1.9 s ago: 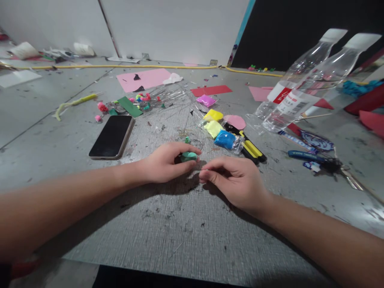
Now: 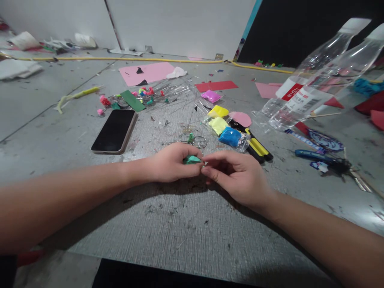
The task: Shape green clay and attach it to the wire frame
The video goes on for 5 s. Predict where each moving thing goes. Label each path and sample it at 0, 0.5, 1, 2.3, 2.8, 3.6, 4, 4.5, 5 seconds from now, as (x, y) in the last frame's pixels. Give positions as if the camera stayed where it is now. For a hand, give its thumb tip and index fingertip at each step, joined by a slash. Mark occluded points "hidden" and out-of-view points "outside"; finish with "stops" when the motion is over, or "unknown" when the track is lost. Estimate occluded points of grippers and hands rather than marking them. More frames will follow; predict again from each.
mint green clay lump: (193, 160) (193, 163) (194, 159) hidden (208, 157) (164, 109) (154, 107) (142, 104) (142, 104)
blue clay packet: (232, 137) (232, 137) (232, 137) (232, 137) (232, 137) (232, 137) (229, 136) (219, 147) (231, 148)
left hand: (204, 170)/(199, 171) (204, 173)/(198, 176) (207, 169)/(201, 171) (204, 177)/(217, 179) (209, 161)/(217, 149) (171, 113)/(168, 119) (138, 105)/(138, 105) (202, 139)/(191, 143) (233, 163)/(219, 170)
right hand: (200, 170)/(200, 164) (198, 171)/(206, 165) (235, 166)/(219, 162) (219, 151)/(217, 150) (217, 157)/(209, 156) (244, 127)/(239, 132) (235, 144)/(242, 139) (227, 146)/(233, 156) (220, 168)/(237, 175)

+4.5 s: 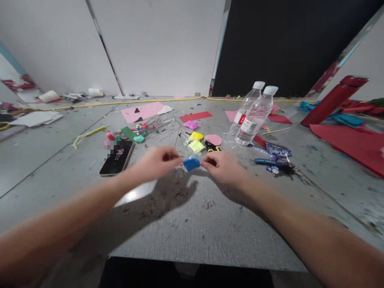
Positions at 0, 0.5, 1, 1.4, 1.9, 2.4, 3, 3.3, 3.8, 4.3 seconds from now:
blue clay packet: (191, 164) (198, 164) (198, 163) (197, 162) (198, 162) (190, 161) (191, 168) (189, 168) (198, 179) (197, 178)
left hand: (181, 159)/(175, 163) (201, 174)/(194, 180) (199, 171)/(196, 177) (200, 168)/(195, 176) (200, 171)/(194, 178) (195, 172)/(188, 180) (194, 174)/(192, 163) (194, 174)/(192, 164) (203, 186)/(201, 173) (199, 170)/(202, 173)
right hand: (201, 163)/(205, 169) (197, 180)/(206, 183) (197, 174)/(205, 182) (195, 175)/(207, 181) (202, 170)/(209, 182) (203, 170)/(201, 176) (198, 171)/(203, 172) (197, 170)/(198, 173) (208, 148)/(211, 145) (197, 170)/(198, 174)

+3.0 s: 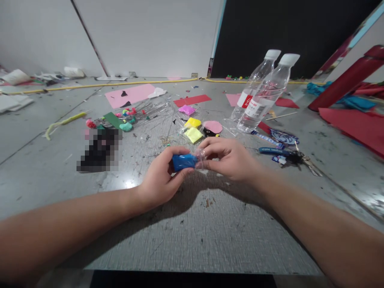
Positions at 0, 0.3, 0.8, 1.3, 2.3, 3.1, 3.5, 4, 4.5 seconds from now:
blue clay packet: (185, 162) (183, 162) (194, 174) stops
pale yellow clay packet: (194, 134) (194, 134) (194, 134) (194, 134) (194, 134) (181, 152) (182, 159) (183, 162) (184, 165)
left hand: (190, 169)/(186, 155) (189, 168)/(186, 157) (200, 183)/(197, 167) (195, 164)/(199, 167) (180, 158)/(183, 158) (191, 156)/(184, 158) (195, 163)/(191, 167) (197, 167)/(184, 171) (194, 163)/(185, 171)
right hand: (194, 166)/(200, 166) (192, 165)/(194, 168) (207, 136)/(209, 132) (193, 164)/(194, 169) (193, 134)/(189, 129) (191, 152)/(199, 148) (199, 157)/(196, 159) (189, 169)/(193, 166) (186, 171)/(190, 172)

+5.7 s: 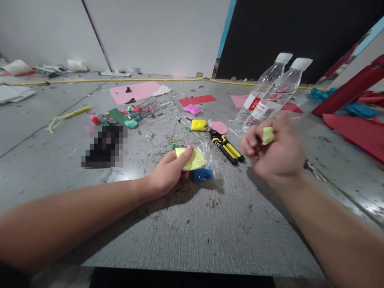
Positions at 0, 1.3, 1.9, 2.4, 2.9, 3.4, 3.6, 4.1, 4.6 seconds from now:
pale yellow clay packet: (191, 158) (194, 160) (212, 149) stops
small yellow-green clay piece: (268, 135) hidden (240, 137) (209, 162) (206, 162) (205, 163) (205, 160) (208, 163) (205, 162)
left hand: (194, 144)/(189, 167) (200, 154)/(195, 163) (189, 155)/(193, 146) (203, 162)/(200, 165) (202, 167)/(208, 164) (205, 164)/(205, 163) (204, 165)/(201, 166) (208, 168)/(209, 168) (204, 161)/(206, 163)
right hand: (272, 112)/(266, 141) (203, 161)/(216, 165) (233, 138)/(228, 134) (199, 170)/(204, 161) (201, 167)/(199, 162) (202, 169)/(197, 164) (202, 166)/(205, 153) (204, 166)/(207, 169) (207, 164)/(202, 165)

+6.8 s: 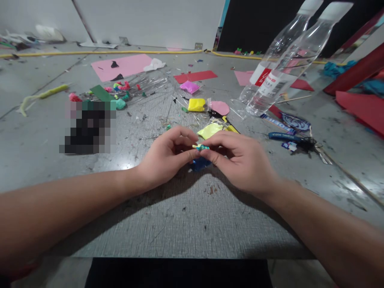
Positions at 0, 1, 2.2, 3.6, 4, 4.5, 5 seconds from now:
small yellow-green clay piece: (200, 147) (202, 150) (195, 147) (207, 155) (199, 155) (206, 158) (204, 149)
left hand: (203, 152)/(198, 143) (208, 155)/(209, 150) (203, 153)/(199, 149) (203, 157)/(206, 150) (203, 159)/(207, 153) (211, 160)/(210, 153) (200, 148)/(207, 153)
right hand: (200, 150)/(198, 153) (203, 155)/(208, 154) (203, 159)/(190, 157) (203, 152)/(204, 148) (199, 159)/(193, 154) (199, 150)/(205, 152) (202, 147)/(196, 147)

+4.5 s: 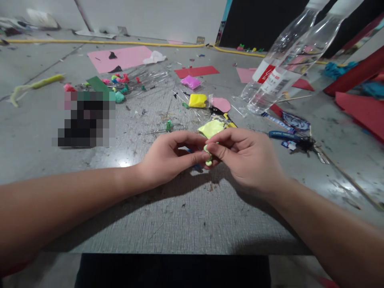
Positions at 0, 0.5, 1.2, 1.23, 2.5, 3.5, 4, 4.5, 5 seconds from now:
small yellow-green clay piece: (208, 154) (205, 145) (203, 148) (203, 148) (210, 152) (207, 147) (202, 151) (208, 146) (214, 154)
left hand: (212, 156)/(211, 149) (201, 144)/(208, 150) (204, 152)/(205, 147) (204, 152)/(205, 149) (207, 157)/(206, 150) (210, 157)/(196, 148) (208, 160)/(205, 150) (201, 151)/(205, 153) (213, 158)/(196, 148)
right hand: (200, 145)/(207, 148) (204, 143)/(197, 143) (205, 148)/(192, 141) (204, 147)/(193, 142) (203, 145)/(200, 142) (200, 148)/(196, 163) (199, 153)/(202, 160) (205, 147)/(197, 136) (199, 157)/(211, 158)

